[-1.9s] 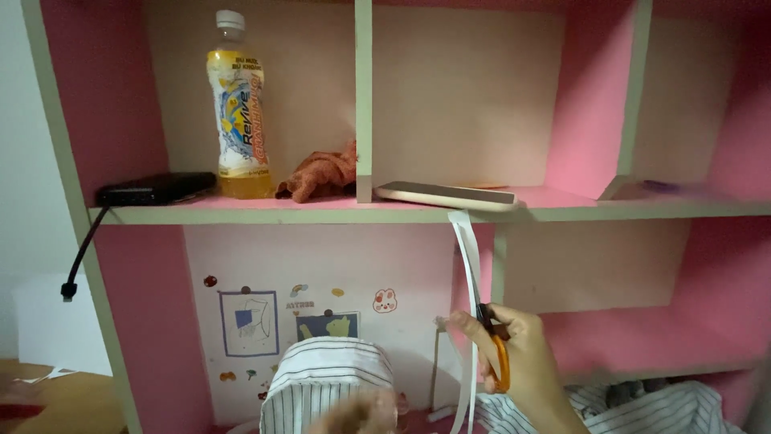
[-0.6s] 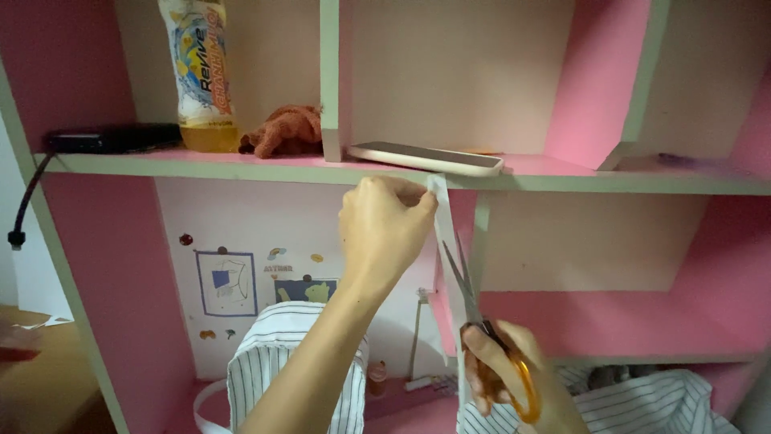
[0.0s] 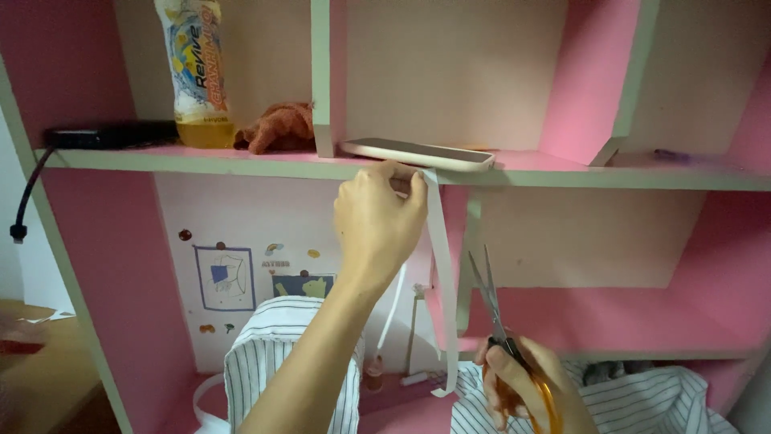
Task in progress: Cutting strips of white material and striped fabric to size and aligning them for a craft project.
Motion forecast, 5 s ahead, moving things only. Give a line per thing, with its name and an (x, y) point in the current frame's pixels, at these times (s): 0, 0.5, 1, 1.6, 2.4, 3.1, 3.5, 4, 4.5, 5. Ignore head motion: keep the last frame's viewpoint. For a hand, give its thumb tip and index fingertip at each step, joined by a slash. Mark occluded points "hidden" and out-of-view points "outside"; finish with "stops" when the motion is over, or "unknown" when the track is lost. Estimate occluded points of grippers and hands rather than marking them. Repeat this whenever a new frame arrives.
orange-handled scissors: (505, 340) (510, 340) (493, 327) (462, 276) (459, 262) (532, 276) (512, 301) (505, 300) (531, 268) (506, 232)
wide white tape strip: (446, 277) (445, 278) (448, 277) (448, 284) (446, 283) (448, 280) (451, 283) (431, 293) (437, 303) (407, 345)
narrow white tape strip: (394, 301) (401, 325) (414, 323) (422, 323) (416, 310) (421, 326) (421, 326) (415, 332) (417, 340) (380, 383)
left hand: (410, 179)/(422, 187) (411, 185)/(416, 188) (414, 186)/(402, 181) (405, 193)/(378, 188) (411, 187)/(382, 183) (430, 199)/(386, 200) (447, 213)/(436, 238) (439, 215)/(435, 219) (456, 253)/(454, 263) (439, 319)/(428, 328)
right hand: (490, 353)/(477, 365) (494, 350)/(483, 365) (478, 339)/(465, 348) (451, 290)/(446, 301) (455, 275)/(431, 284) (495, 288)/(493, 277) (482, 313)/(477, 304) (477, 311)/(472, 304) (503, 272)/(495, 259) (439, 272)/(465, 241)

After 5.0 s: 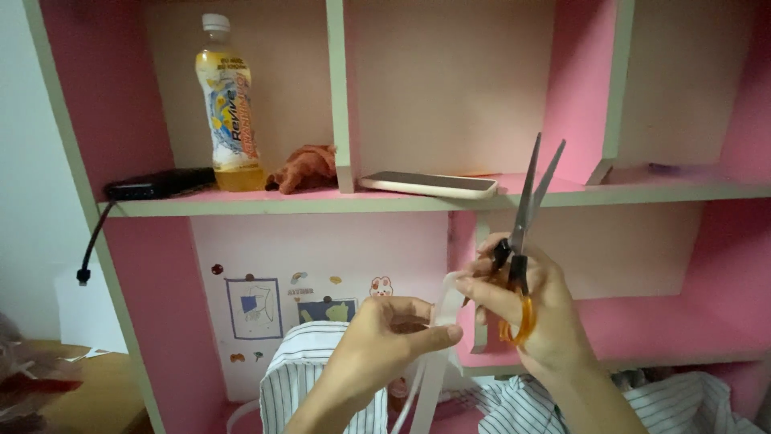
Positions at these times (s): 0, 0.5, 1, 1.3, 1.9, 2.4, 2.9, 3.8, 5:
orange-handled scissors: (516, 250) hidden (380, 270) (345, 258) (462, 265) (417, 343) (423, 318) (399, 269) (393, 252)
wide white tape strip: (435, 356) (412, 364) (394, 355) (384, 350) (379, 331) (392, 324) (415, 343) (408, 318) (397, 312)
narrow white tape strip: (413, 392) hidden hidden hidden hidden hidden hidden hidden (381, 246)
left hand: (463, 328)/(454, 337) (373, 276)/(433, 312) (391, 274)/(391, 264) (388, 272)/(387, 281) (370, 247)/(369, 251) (365, 234)/(370, 241) (402, 256)/(405, 261) (387, 227)/(390, 234) (388, 199)/(373, 237)
right hand: (459, 288)/(480, 259) (444, 308)/(441, 292) (416, 288)/(429, 265) (401, 279)/(416, 266) (511, 263)/(452, 256) (417, 366)/(422, 339) (405, 331)/(396, 321) (387, 288)/(390, 287) (389, 271)/(394, 260)

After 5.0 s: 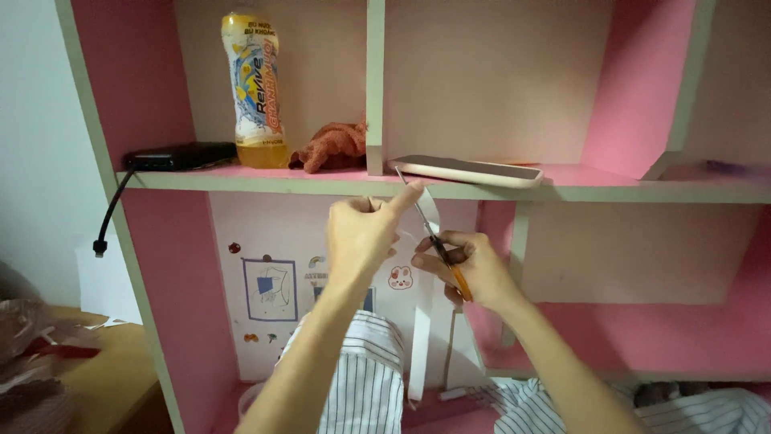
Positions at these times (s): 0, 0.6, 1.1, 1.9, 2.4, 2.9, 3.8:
orange-handled scissors: (438, 245) (433, 290) outside outside outside stops
wide white tape strip: (423, 307) (428, 296) (310, 345) (310, 345) (310, 345) (310, 345) (380, 348)
narrow white tape strip: (407, 235) (392, 255) (377, 274) (288, 345) (233, 400) (235, 400) (296, 416)
left hand: (420, 185)/(400, 225) (431, 195)/(384, 223) (339, 234)/(308, 236) (249, 364)/(229, 412) (218, 383)/(192, 433) (206, 412)/outside (222, 430)/outside
right hand: (414, 262)/(418, 251) (409, 314)/(411, 290) outside outside (437, 404)/(440, 383) (319, 362)/(318, 355) (385, 387)/(379, 389)

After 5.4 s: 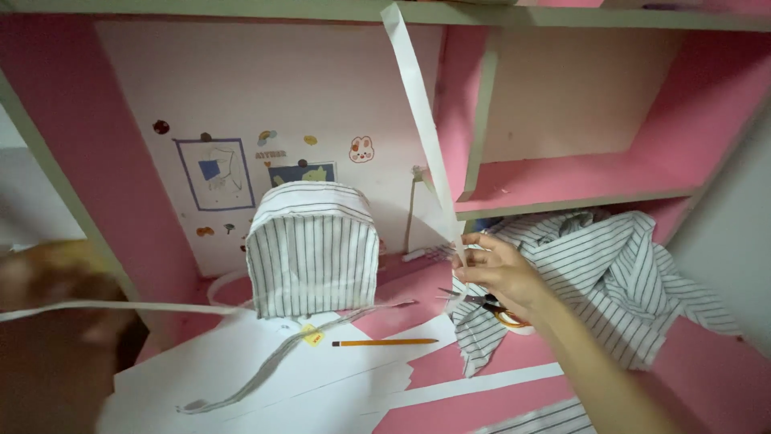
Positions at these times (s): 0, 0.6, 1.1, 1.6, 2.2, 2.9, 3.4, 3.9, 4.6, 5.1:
narrow white tape strip: (133, 306) (240, 357) (470, 318) (515, 304) (555, 312) (522, 304) (532, 310) (583, 359) (544, 339) (562, 366)
left hand: (90, 292)/(71, 309) (159, 240)/(229, 297) (442, 258)/(455, 282) (499, 274)/(512, 268) (473, 278)/(484, 278) (444, 293)/(453, 313) (465, 343)/(436, 294) outside/(453, 433) (521, 368)/(510, 326) (537, 382)/(531, 360)
right hand: (454, 278)/(452, 247) (497, 264)/(516, 232) (463, 397)/(443, 340) (526, 333)/(488, 301) (541, 302)/(524, 297) (542, 306)/(529, 301) (544, 304)/(533, 301) (554, 264)/(544, 263) (571, 338)/(557, 336) (578, 363)/(564, 364)

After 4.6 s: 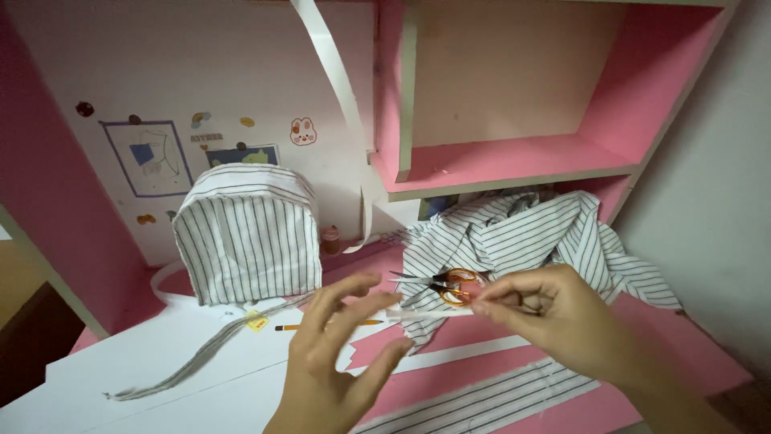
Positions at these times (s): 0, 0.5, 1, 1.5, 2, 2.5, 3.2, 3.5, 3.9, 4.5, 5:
narrow white tape strip: (452, 313) (464, 338) (470, 369) (470, 399) (469, 413) (467, 427) outside (482, 427) outside outside outside
white paper strip: (464, 351) (464, 351) (464, 351) (464, 351) (464, 351) (464, 351) (464, 351) (464, 351) (466, 366) (475, 413) (474, 426)
left hand: (409, 340)/(396, 298) (432, 354)/(427, 332) (433, 383)/(433, 384) (432, 413)/(430, 428) (430, 424)/(419, 409) outside/(424, 421) (385, 420)/(394, 414) (376, 371)/(370, 365) (373, 379)/(372, 383) (396, 431)/(402, 428) outside
right hand: (475, 311)/(465, 310) (483, 336)/(473, 338) (477, 364)/(471, 362) (473, 394)/(467, 380) (481, 419)/(473, 403) (479, 432)/(472, 417) outside (504, 428)/(492, 418) outside outside outside/(526, 358)

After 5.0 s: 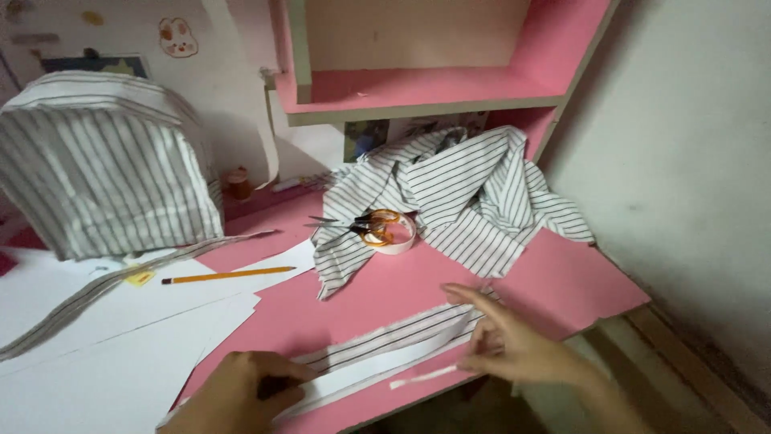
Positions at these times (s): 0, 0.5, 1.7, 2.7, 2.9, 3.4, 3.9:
narrow white tape strip: (440, 373) (529, 358) (392, 404) (306, 382) (307, 383) (308, 380) (299, 390)
white paper strip: (379, 363) (372, 361) (343, 385) (305, 389) (304, 390) (310, 386) (299, 392)
left hand: (303, 395)/(317, 384) (282, 395)/(301, 376) (320, 423)/(314, 426) outside outside outside outside
right hand: (459, 368)/(442, 292) (473, 326)/(452, 281) (435, 385)/(390, 337) (370, 362)/(371, 365) (377, 365)/(372, 361) (391, 356)/(387, 360) (386, 366)/(385, 366)

